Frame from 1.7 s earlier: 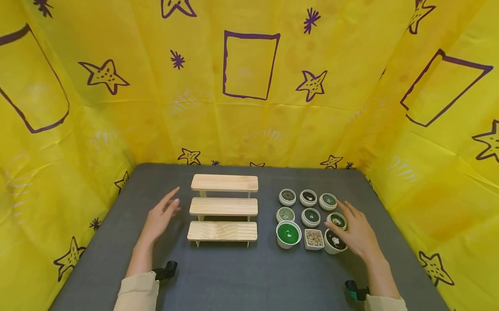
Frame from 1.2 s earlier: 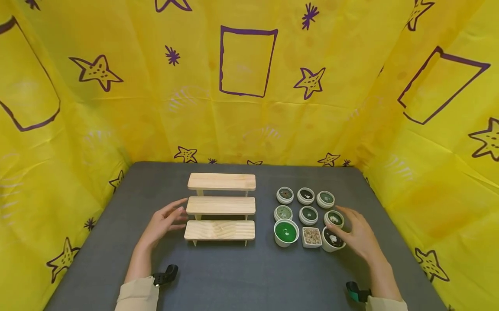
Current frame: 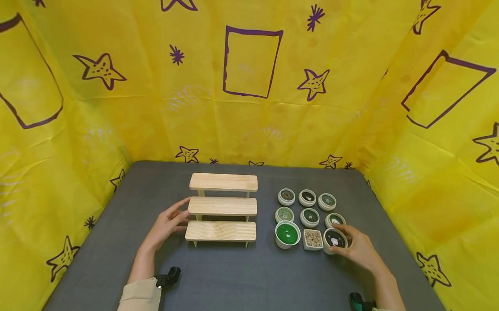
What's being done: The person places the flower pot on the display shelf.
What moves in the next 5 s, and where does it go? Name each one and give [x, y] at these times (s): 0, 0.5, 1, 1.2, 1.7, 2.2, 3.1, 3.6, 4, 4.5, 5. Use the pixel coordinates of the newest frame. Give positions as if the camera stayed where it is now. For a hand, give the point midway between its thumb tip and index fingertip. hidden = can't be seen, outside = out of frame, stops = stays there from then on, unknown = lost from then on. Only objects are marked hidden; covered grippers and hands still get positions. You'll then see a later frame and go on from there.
round white pot with black filling: [335, 241] [335, 241] [336, 240] [338, 236] [333, 219] [316, 204] [278, 189] [264, 182] [245, 181] [225, 173] [210, 172]
right hand: [329, 238] [329, 240] [331, 236] [332, 233] [327, 216] [310, 200] [272, 184] [257, 178] [236, 177] [214, 169] [199, 168]

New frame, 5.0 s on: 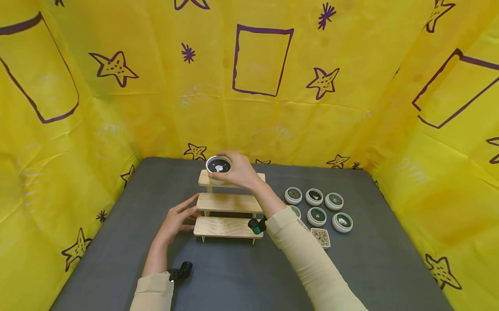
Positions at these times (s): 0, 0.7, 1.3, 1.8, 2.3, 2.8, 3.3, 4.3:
right hand: [208, 165] [202, 162] [201, 163] [201, 164] [215, 161] [230, 169] [247, 177] [289, 187]

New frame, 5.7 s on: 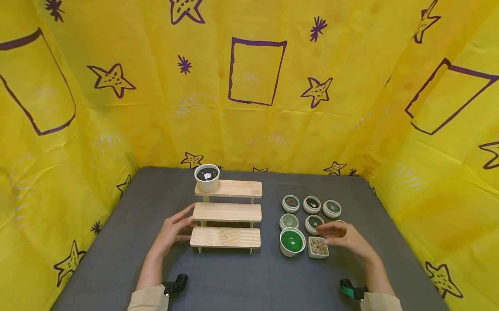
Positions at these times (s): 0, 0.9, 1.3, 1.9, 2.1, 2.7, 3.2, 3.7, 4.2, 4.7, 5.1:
square white pot with pebbles: [317, 247] [318, 246] [318, 246] [320, 247] [322, 245] [323, 234] [312, 220] [296, 198] [280, 185] [261, 181] [249, 180]
right hand: [321, 237] [319, 248] [319, 248] [320, 248] [322, 245] [324, 235] [312, 220] [296, 198] [280, 184] [262, 181] [249, 178]

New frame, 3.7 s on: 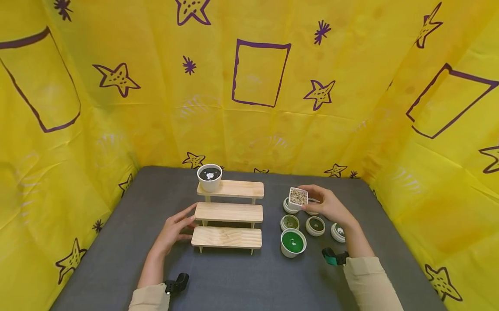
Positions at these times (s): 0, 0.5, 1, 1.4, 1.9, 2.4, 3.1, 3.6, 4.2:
square white pot with pebbles: [298, 199] [282, 185] [264, 182] [252, 181] [242, 180] [235, 180] stops
right hand: [297, 199] [282, 185] [265, 181] [251, 179] [241, 177] [235, 176] stops

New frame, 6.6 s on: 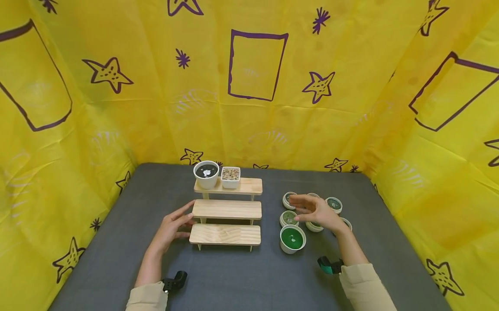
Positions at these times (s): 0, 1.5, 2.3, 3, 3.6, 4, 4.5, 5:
round white pot with bright green filling: [292, 239] [292, 239] [292, 239] [293, 237] [291, 226] [288, 215] [282, 197] [273, 187]
right hand: [290, 210] [296, 235] [294, 239] [294, 237] [293, 225] [290, 213] [284, 194] [274, 184]

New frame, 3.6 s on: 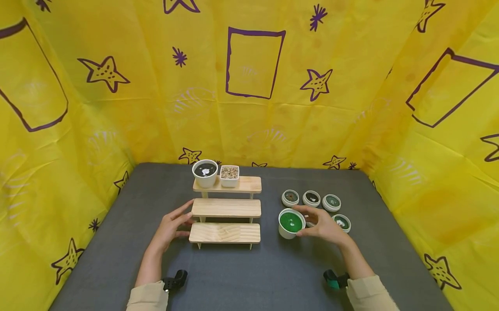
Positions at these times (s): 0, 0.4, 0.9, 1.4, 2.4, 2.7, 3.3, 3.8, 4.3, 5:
round white pot with bright green filling: [291, 224] [288, 213] [281, 195] [272, 185] [258, 176] [255, 174] stops
right hand: [292, 223] [289, 211] [283, 192] [273, 182] [260, 171] [256, 170] [253, 169] [255, 168] [273, 169] [308, 181]

